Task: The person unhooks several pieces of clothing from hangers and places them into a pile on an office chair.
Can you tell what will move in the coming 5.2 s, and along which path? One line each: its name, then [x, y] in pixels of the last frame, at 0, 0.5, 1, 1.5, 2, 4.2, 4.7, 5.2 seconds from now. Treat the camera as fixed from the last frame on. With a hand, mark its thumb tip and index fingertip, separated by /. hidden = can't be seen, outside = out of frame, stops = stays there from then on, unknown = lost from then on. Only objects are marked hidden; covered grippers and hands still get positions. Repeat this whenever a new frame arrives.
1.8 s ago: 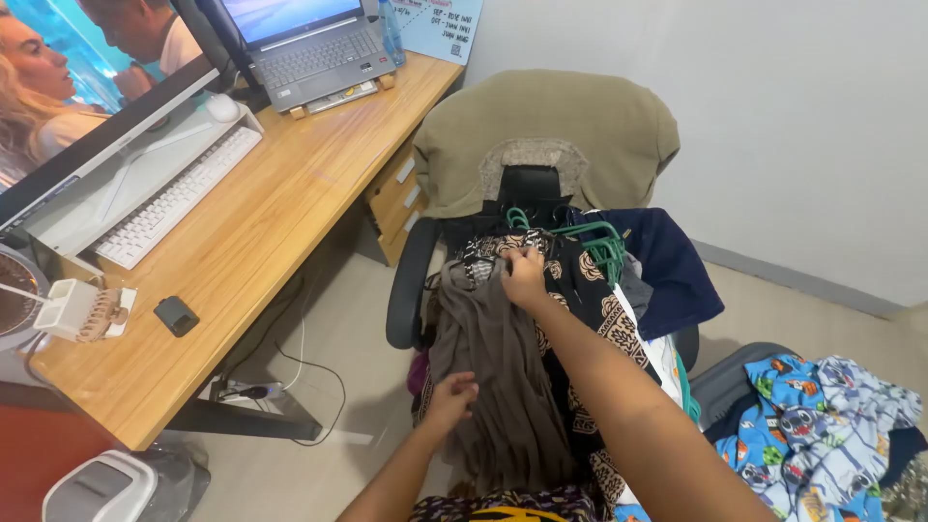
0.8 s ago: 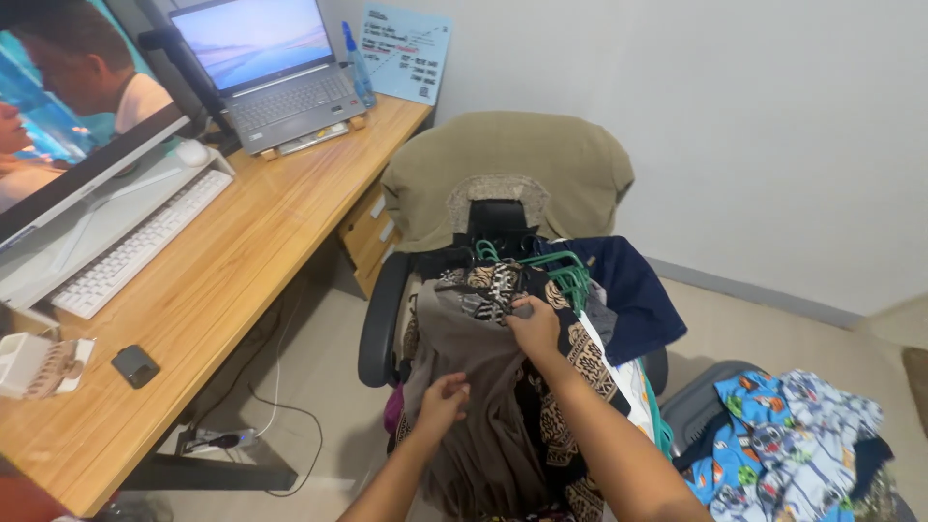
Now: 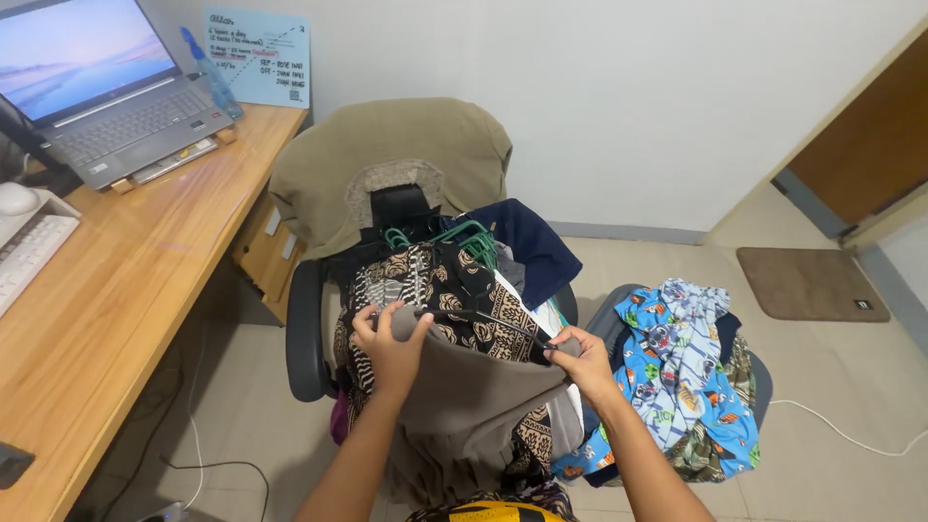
gray-brown garment: [464, 406] [445, 403] [454, 428] [455, 417] [451, 453] hidden [881, 380] [688, 351]
black plastic hanger: [486, 322] [461, 333] [420, 278] [344, 297] [356, 341] [590, 426] [528, 368] [517, 371]
left hand: [430, 322]/[404, 305] [357, 292]/[360, 299] [448, 345]/[458, 326] [387, 318]/[430, 344] [423, 318]/[467, 310] [700, 481]/[722, 494] [603, 380]/[614, 376] [590, 365]/[600, 359]
right hand: [546, 351]/[551, 347] [515, 365]/[533, 378] [499, 330]/[505, 346] [515, 326]/[521, 320] [453, 389]/[450, 352] unknown

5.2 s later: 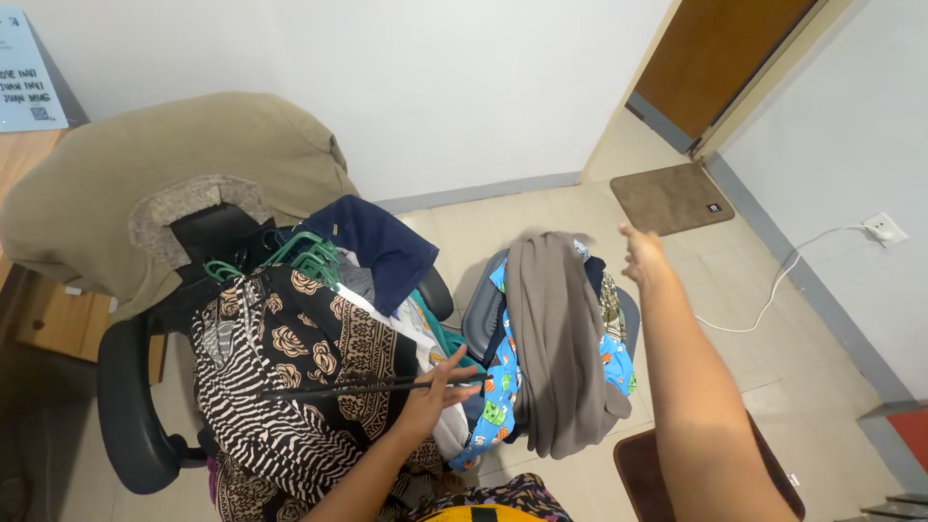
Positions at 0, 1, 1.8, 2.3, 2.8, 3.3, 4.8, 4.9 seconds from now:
zebra-striped garment: [268, 421] [268, 421] [276, 413] [275, 419] [271, 413] [265, 412] [284, 461] [279, 456]
black plastic hanger: [377, 387] [370, 263] [370, 246] [366, 241] [358, 236] stops
black plastic hanger: hidden hidden hidden hidden hidden hidden [181, 270] [167, 231]
left hand: [444, 361]/[461, 348] [313, 358]/[315, 350] [275, 324]/[258, 323] [261, 328]/[269, 331] [281, 374]/[274, 359] [241, 423]/[239, 406] [303, 395]/[316, 380] [317, 394]/[334, 386]
right hand: [620, 226]/[644, 232] [424, 303]/[418, 303] [422, 276]/[420, 260] [399, 255]/[405, 243] [269, 288]/[275, 272] [240, 275]/[247, 269] [309, 326]/[298, 332] [307, 314]/[292, 317]

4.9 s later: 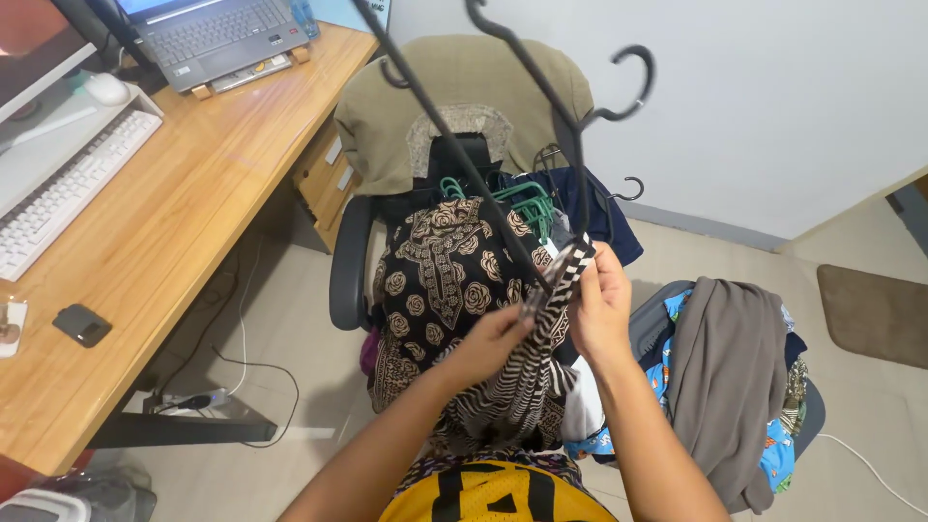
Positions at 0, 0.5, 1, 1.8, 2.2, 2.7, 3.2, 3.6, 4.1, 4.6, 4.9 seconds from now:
zebra-striped garment: [525, 362] [498, 341] [499, 345] [711, 401] outside [812, 465] [762, 374] stops
black rose-print garment: [442, 290] [442, 290] [442, 290] [442, 290] [442, 290] [442, 290] [442, 290] [442, 290] [442, 290] [442, 290] [504, 283]
black plastic hanger: [500, 145] [400, 240] [430, 268] [471, 213] [527, 234] [579, 271] [549, 275] [591, 222] [578, 217] stops
left hand: [532, 328]/[540, 329] [469, 287]/[496, 261] [412, 256]/[453, 233] [502, 192]/[550, 188] [564, 221]/[607, 228] [627, 270]/[664, 282] [602, 285]/[626, 313] [552, 285]/[566, 289] [506, 299]/[519, 301] [490, 299]/[501, 302] [467, 302]/[481, 303]
right hand: [586, 261]/[571, 258] [548, 285]/[536, 263] [569, 279]/[551, 248] [740, 402]/[681, 439] outside outside [675, 287]/[646, 306] [611, 279]/[602, 282] [605, 259]/[619, 259] [536, 257]/[551, 251] [510, 241]/[515, 244]

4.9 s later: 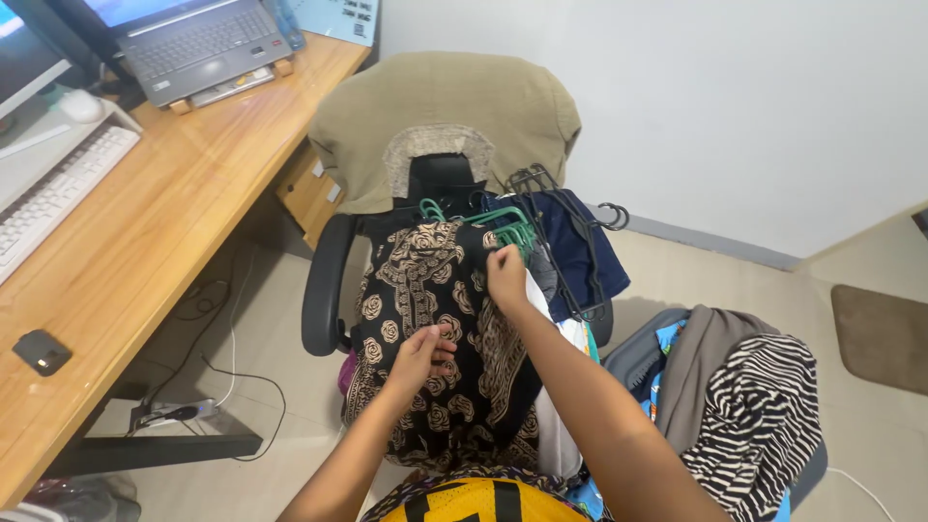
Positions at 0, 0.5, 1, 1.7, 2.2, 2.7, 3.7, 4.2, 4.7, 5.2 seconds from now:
black rose-print garment: [442, 326] [431, 334] [423, 336] [408, 325] [397, 356] [406, 385] [384, 367] [382, 360] [374, 358] [376, 349]
black plastic hanger: hidden hidden hidden hidden [411, 266] [405, 318] [405, 302] [406, 299] [405, 304] [409, 285]
left hand: [435, 328]/[452, 328] [396, 339]/[414, 336] [365, 352]/[385, 348] [345, 362]/[365, 358] [360, 330]/[373, 323] [373, 309]/[339, 277] [353, 280]/[368, 260] [354, 290]/[360, 278] [347, 298]/[372, 255] [369, 268]/[385, 252]
right hand: [490, 261]/[494, 264] [470, 217]/[450, 232] [460, 201]/[463, 217] [441, 198]/[437, 204] [454, 290]/[463, 288] [435, 371]/[443, 359] [425, 343]/[429, 323] [431, 325]/[427, 312] [439, 330]/[434, 315] [441, 309]/[436, 299]

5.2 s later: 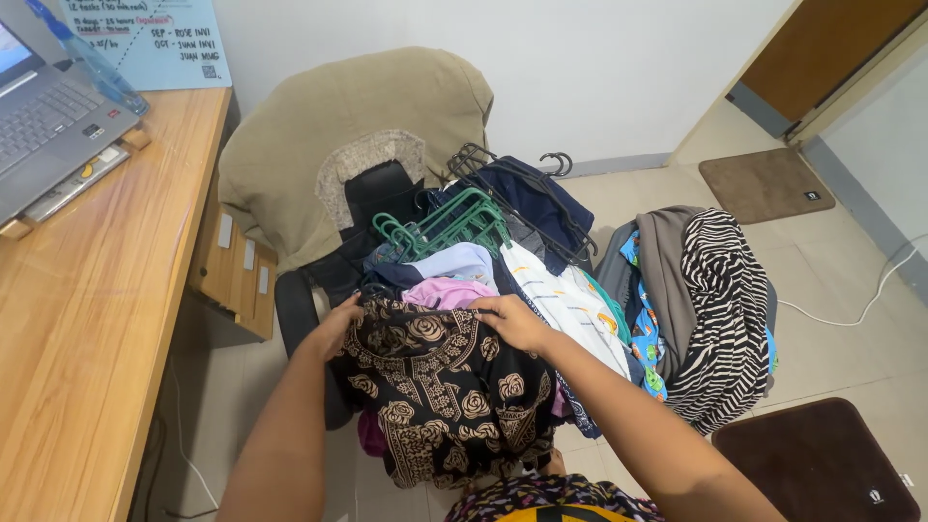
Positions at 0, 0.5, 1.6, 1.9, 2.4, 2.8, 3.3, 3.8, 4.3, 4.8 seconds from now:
black rose-print garment: [442, 389] [448, 389] [495, 391] [494, 393] [525, 406] [499, 403] [500, 401] [514, 401] [593, 362] [677, 307]
black plastic hanger: [420, 310] [429, 314] [499, 303] [542, 286] [542, 197] [626, 128] [589, 164] [545, 205] [548, 196] [548, 196]
left hand: [363, 313]/[367, 290] [372, 301]/[374, 305] [435, 316]/[433, 315] [393, 318]/[399, 315] [594, 353]/[580, 334] [579, 353]/[567, 348] [554, 354]/[538, 357] [557, 338]/[550, 357] [653, 296]/[637, 306] [749, 74]/[757, 128]
right hand: [477, 318]/[466, 311] [475, 322]/[464, 315] [557, 306]/[550, 300] [592, 301]/[589, 303] [610, 253]/[596, 269] [663, 192]/[648, 206] [633, 189]/[623, 200] [579, 197]/[577, 202] [562, 261]/[556, 252] [749, 446]/[716, 366]

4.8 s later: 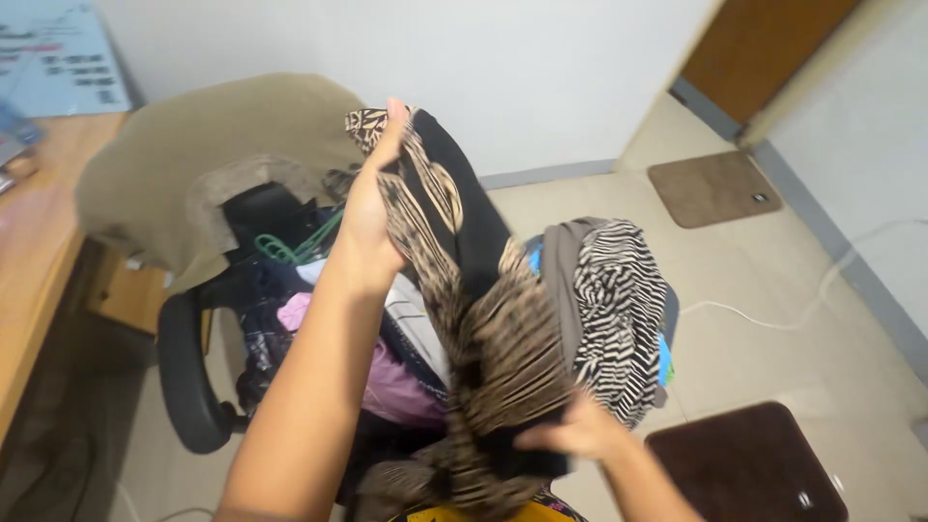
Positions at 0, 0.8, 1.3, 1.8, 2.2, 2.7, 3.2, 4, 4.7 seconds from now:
black rose-print garment: [478, 319] [640, 311] [620, 311] stops
dark navy patterned garment: [273, 341] [273, 341] [273, 341] [273, 341] [273, 341] [280, 386] [145, 365] outside [270, 407]
pink garment: [384, 380] [384, 380] [384, 380] [344, 340] [341, 339] [332, 346] [325, 367] stops
left hand: [408, 117]/[426, 164] [563, 359]/[573, 367] [401, 314]/[398, 309] [373, 348]/[320, 337] [369, 356]/[347, 351] [293, 343]/[283, 349] [57, 278]/[14, 248] outside [363, 391]/[399, 385]
right hand: [529, 449]/[521, 374] [658, 209]/[687, 191] [536, 251]/[551, 239] [413, 295]/[408, 289] [360, 335]/[341, 318] [359, 349]/[351, 327] [354, 349]/[346, 324] outside [471, 254]/[476, 238]

